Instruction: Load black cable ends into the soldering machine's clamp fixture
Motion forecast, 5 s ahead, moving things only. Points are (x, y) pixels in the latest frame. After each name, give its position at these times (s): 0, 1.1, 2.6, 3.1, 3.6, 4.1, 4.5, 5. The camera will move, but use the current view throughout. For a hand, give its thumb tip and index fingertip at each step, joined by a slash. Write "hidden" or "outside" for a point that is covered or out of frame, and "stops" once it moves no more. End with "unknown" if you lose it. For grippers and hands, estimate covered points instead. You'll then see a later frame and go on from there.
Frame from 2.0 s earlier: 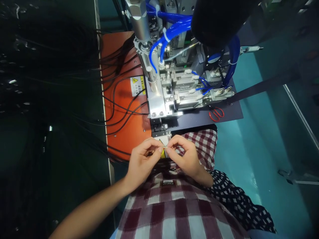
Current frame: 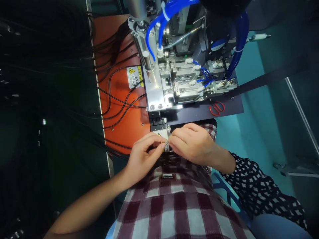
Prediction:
black cable: (163, 143) (160, 141) (159, 139) (160, 139) (162, 139) (160, 123) stops
left hand: (164, 145)/(167, 145) (162, 140)/(162, 142) (161, 140)/(161, 141) (161, 140)/(161, 142) (162, 140)/(162, 142) (155, 125)/(160, 123) (154, 127)/(162, 122) (153, 126)/(161, 121)
right hand: (171, 141)/(174, 149) (161, 146)/(163, 150) (164, 139)/(165, 142) (165, 138)/(165, 141) (166, 135)/(169, 140) (168, 119)/(171, 122) stops

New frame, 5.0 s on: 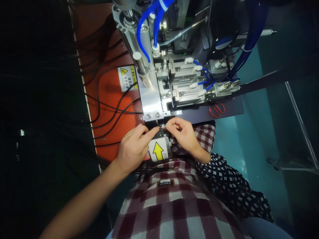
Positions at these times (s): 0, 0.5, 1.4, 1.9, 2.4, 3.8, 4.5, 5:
black cable: (159, 129) (159, 128) (158, 127) (158, 128) (157, 129) (152, 127) (154, 128) (157, 129)

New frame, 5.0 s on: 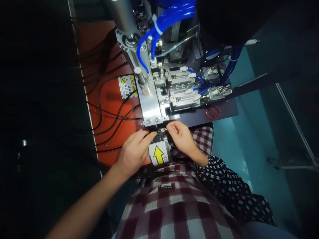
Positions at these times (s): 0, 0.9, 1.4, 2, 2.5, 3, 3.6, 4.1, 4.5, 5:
black cable: (157, 133) (156, 134) (155, 133) (159, 133) (159, 131) (132, 122) stops
black cable: hidden hidden hidden hidden hidden hidden hidden hidden (129, 180) (127, 173)
left hand: (149, 139)/(156, 134) (148, 140)/(155, 133) (145, 142)/(153, 133) (153, 141)/(161, 132) (155, 139)/(162, 131) (134, 155)/(133, 138) (134, 147)/(132, 130) (127, 179)/(132, 177) (122, 186)/(131, 179) (111, 180)/(118, 172)
right hand: (169, 126)/(168, 130) (168, 127)/(168, 129) (164, 127)/(166, 131) (165, 127)/(166, 131) (165, 127)/(166, 131) (165, 127)/(166, 131) (181, 126)/(176, 129) (191, 130)/(187, 135) (190, 135)/(187, 139) (181, 164)/(166, 164)

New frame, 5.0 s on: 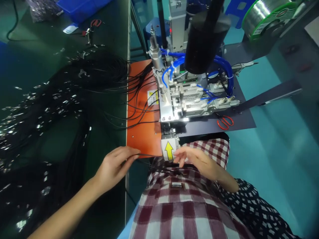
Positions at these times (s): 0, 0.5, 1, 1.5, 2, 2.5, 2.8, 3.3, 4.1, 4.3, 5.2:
black cable: (145, 155) (174, 157) (178, 152) (176, 144) stops
left hand: (134, 158)/(139, 153) (172, 161)/(176, 161) (178, 154)/(181, 159) (177, 145)/(178, 147) (176, 146)/(177, 149) (177, 147)/(176, 146) (177, 147)/(177, 147) (178, 146)/(177, 147) (173, 146)/(176, 145) (171, 149)/(177, 147) (175, 145)/(177, 147)
right hand: (185, 153)/(174, 154) (180, 159)/(177, 153) (182, 152)/(182, 153) (180, 146)/(181, 155) (180, 143)/(182, 144) (181, 144)/(183, 144) (182, 144)/(182, 145) (181, 143)/(181, 145) (180, 146)/(183, 148) (182, 146)/(183, 148) (182, 143)/(182, 146)

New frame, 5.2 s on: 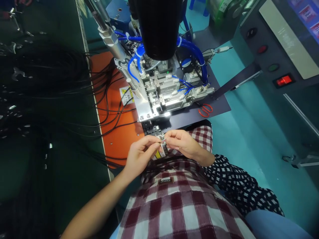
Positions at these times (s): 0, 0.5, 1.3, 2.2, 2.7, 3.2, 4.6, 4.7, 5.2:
black cable: (161, 142) (158, 139) (158, 140) (155, 140) (156, 140) (155, 140) (155, 139) (155, 139) (155, 144)
left hand: (159, 143)/(161, 144) (157, 142)/(158, 142) (160, 141)/(158, 142) (157, 141)/(157, 143) (157, 142)/(157, 144) (156, 140)/(156, 143) (155, 139)/(155, 143) (156, 139)/(155, 143) (155, 142)/(154, 147)
right hand: (165, 139)/(167, 143) (162, 139)/(165, 142) (160, 143)/(162, 147) (160, 140)/(160, 142) (159, 139)/(160, 142) (158, 139)/(160, 141) (160, 136)/(159, 138) (159, 138)/(158, 139) (158, 145)/(158, 149)

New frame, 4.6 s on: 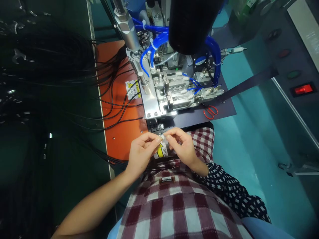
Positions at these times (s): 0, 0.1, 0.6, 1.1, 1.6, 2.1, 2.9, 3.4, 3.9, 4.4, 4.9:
black cable: (160, 138) (160, 138) (160, 143) (161, 141) (156, 129) (158, 128) stops
left hand: (161, 138)/(160, 143) (162, 139)/(160, 143) (161, 141)/(159, 147) (163, 142)/(161, 144) (151, 132)/(155, 132) (150, 134)/(158, 127) stops
right hand: (166, 136)/(164, 137) (165, 138)/(164, 138) (164, 145)/(164, 149) (163, 140)/(167, 145) (164, 124)/(167, 129) (163, 123)/(165, 127) (164, 124)/(166, 127) (164, 124)/(166, 128) (167, 122)/(167, 124) (166, 124)/(164, 127) (166, 124)/(166, 127)

